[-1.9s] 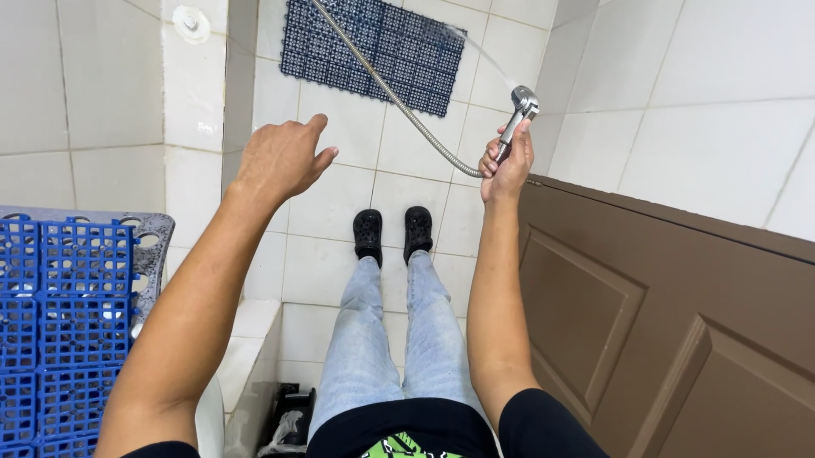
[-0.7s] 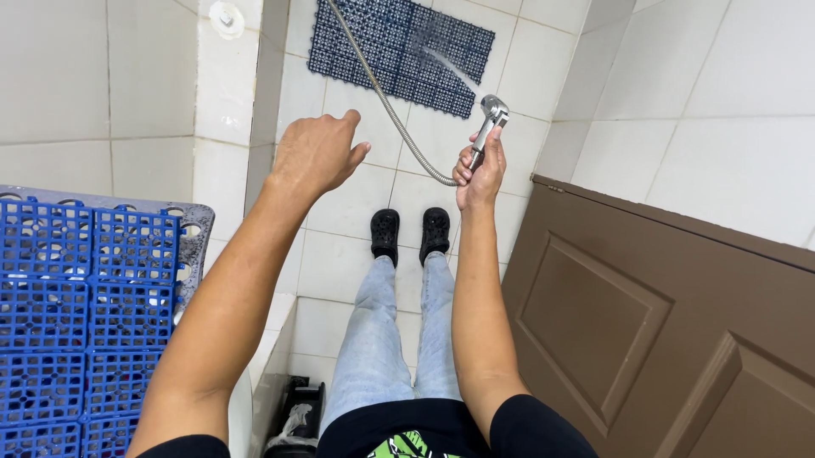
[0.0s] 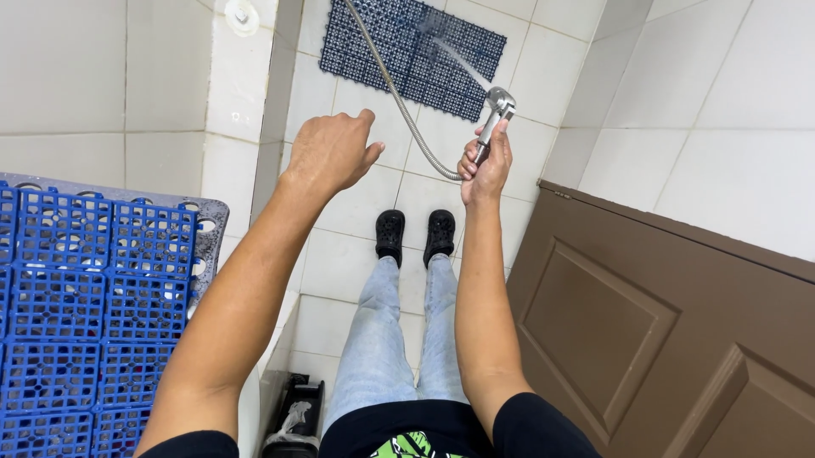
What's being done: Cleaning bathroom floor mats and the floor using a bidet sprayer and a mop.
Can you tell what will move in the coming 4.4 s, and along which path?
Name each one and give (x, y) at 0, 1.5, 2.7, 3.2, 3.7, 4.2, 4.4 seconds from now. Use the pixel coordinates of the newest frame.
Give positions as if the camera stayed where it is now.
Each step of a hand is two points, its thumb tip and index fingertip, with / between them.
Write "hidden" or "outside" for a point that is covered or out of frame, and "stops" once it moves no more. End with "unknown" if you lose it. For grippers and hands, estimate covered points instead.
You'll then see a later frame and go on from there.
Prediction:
chrome bidet sprayer: (493, 120) (421, 105) (508, 142) (533, 156) (551, 170) (529, 177) (509, 175)
left hand: (380, 145)/(357, 136) (360, 127)/(348, 117) (344, 129)/(340, 112) (357, 137)/(345, 129) (365, 142)/(350, 133) (365, 138)/(348, 132) (362, 134)/(345, 129)
right hand: (510, 123)/(483, 133) (437, 108)/(412, 123) (525, 145)/(497, 152) (550, 161)/(521, 167) (566, 175)/(537, 177) (546, 179)/(518, 183) (525, 177)/(498, 181)

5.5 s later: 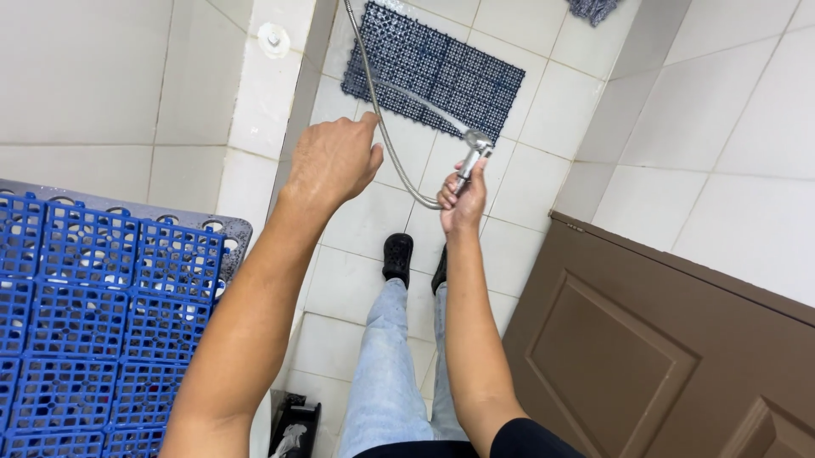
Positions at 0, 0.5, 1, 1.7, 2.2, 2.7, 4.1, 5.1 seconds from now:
chrome bidet sprayer: (472, 158) (552, 161) (532, 158) (528, 143) (522, 134) (541, 127) (736, 36) outside
dark blue plastic grid mat: (433, 74) (433, 74) (433, 74) (426, 74) (449, 57) (452, 41) (585, 99) (364, 73)
left hand: (378, 146)/(362, 132) (358, 177)/(350, 172) (439, 143)/(434, 146) (440, 105)/(440, 111) (461, 65)/(458, 61) (471, 23)/(473, 19) (547, 105)/(549, 105) (351, 63)/(350, 41)
right hand: (488, 161)/(461, 167) (569, 169)/(540, 168) (547, 167)/(523, 165) (548, 151)/(514, 151) (537, 140)/(511, 148) (554, 136)/(523, 136) (757, 70)/(677, 66) outside/(748, 4)

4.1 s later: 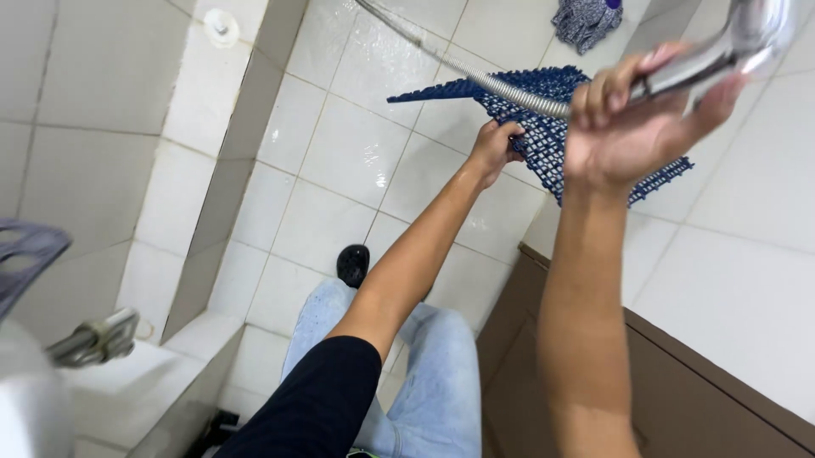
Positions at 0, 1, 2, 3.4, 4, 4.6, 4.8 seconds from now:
chrome bidet sprayer: (713, 53) outside outside (4, 162) outside outside outside
dark blue plastic grid mat: (548, 121) (300, 55) (221, 133) outside outside outside outside
left hand: (520, 128)/(522, 128) (278, 45)/(281, 21) (213, 179)/(240, 171) outside outside outside (98, 379)/outside
right hand: (736, 98)/(644, 87) outside/(727, 5) outside (20, 191)/(72, 189) outside outside/(300, 4) outside

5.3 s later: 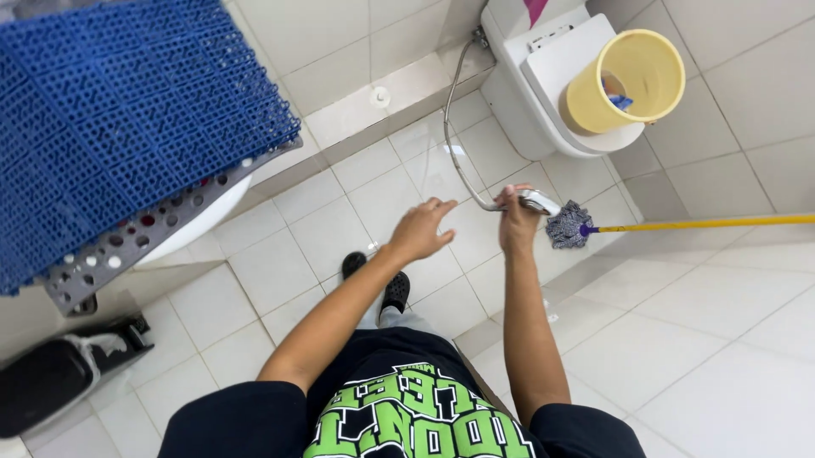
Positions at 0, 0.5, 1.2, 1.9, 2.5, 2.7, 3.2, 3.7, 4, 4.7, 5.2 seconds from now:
chrome bidet sprayer: (532, 201) (464, 157) (540, 166) (644, 89) (655, 62) (637, 77) (629, 77) (639, 71) (633, 76) (625, 77) (631, 74)
blue cleaning cloth: (619, 102) (619, 102) (619, 102) (619, 102) (619, 102) (619, 102) (574, 119) (565, 127) (554, 130) (538, 139) (536, 140)
left hand: (451, 230)/(451, 198) (444, 174)/(443, 180) (520, 172)/(525, 159) (630, 78)/(630, 107) (664, 52)/(650, 71) (649, 67)/(636, 81) (633, 72)/(627, 84) (643, 66)/(638, 78) (637, 72)/(631, 83) stops
right hand: (506, 187)/(511, 191) (439, 147)/(444, 150) (522, 147)/(526, 141) (645, 87)/(621, 76) (682, 63)/(662, 58) (639, 88)/(629, 86) (594, 125)/(589, 126) (581, 128)/(578, 131) (573, 136)/(574, 138) (559, 144)/(555, 145) (560, 148)/(552, 148)

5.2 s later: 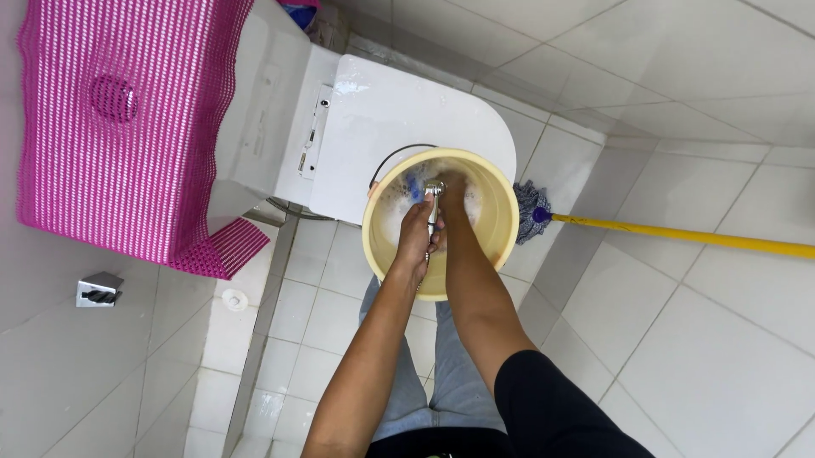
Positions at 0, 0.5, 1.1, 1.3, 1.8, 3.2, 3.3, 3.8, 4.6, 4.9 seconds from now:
chrome bidet sprayer: (433, 204) (433, 198) (429, 200) (429, 201) (433, 203) (448, 184) (449, 182) (457, 211) stops
blue cleaning cloth: (415, 190) (414, 184) (410, 186) (411, 186) (409, 186) (410, 210) (410, 210) hidden hidden (438, 171)
left hand: (429, 195)/(438, 213) (427, 188)/(438, 206) (425, 188)/(434, 208) (425, 189)/(434, 209) (427, 191)/(438, 209) (443, 178)/(451, 197) (444, 178)/(445, 193) (442, 193)/(424, 174) (429, 189)/(425, 191) (440, 191)/(434, 182)
right hand: (448, 175)/(440, 180) (434, 170)/(431, 176) (440, 172)/(438, 178) (442, 172)/(435, 175) (448, 166)/(439, 174) (454, 186)/(440, 191) (454, 187)/(442, 194) (461, 200)/(449, 210) stops

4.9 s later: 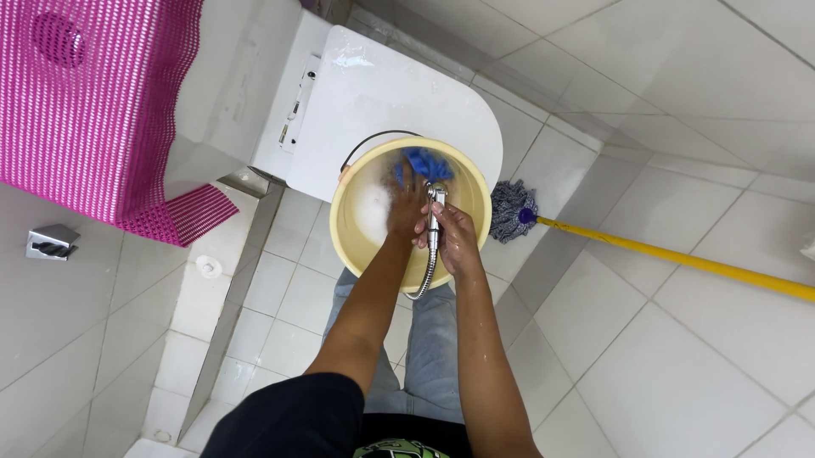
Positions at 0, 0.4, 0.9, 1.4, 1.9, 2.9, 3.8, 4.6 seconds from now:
chrome bidet sprayer: (434, 211) (433, 213) (431, 216) (432, 226) (435, 232) (303, 256) (36, 239) (61, 233)
left hand: (427, 188)/(422, 177) (429, 197)/(423, 184) (428, 182)/(428, 177) (408, 159)/(416, 171) (413, 147)/(431, 145) (340, 218)/(348, 232) (70, 254)/(43, 249) (95, 264)/(60, 252)
right hand: (438, 205)/(425, 213) (435, 203)/(423, 213) (435, 211)/(421, 220) (434, 224)/(421, 230) (437, 228)/(424, 235) (305, 290)/(302, 271) (39, 258)/(38, 244) (55, 245)/(65, 232)

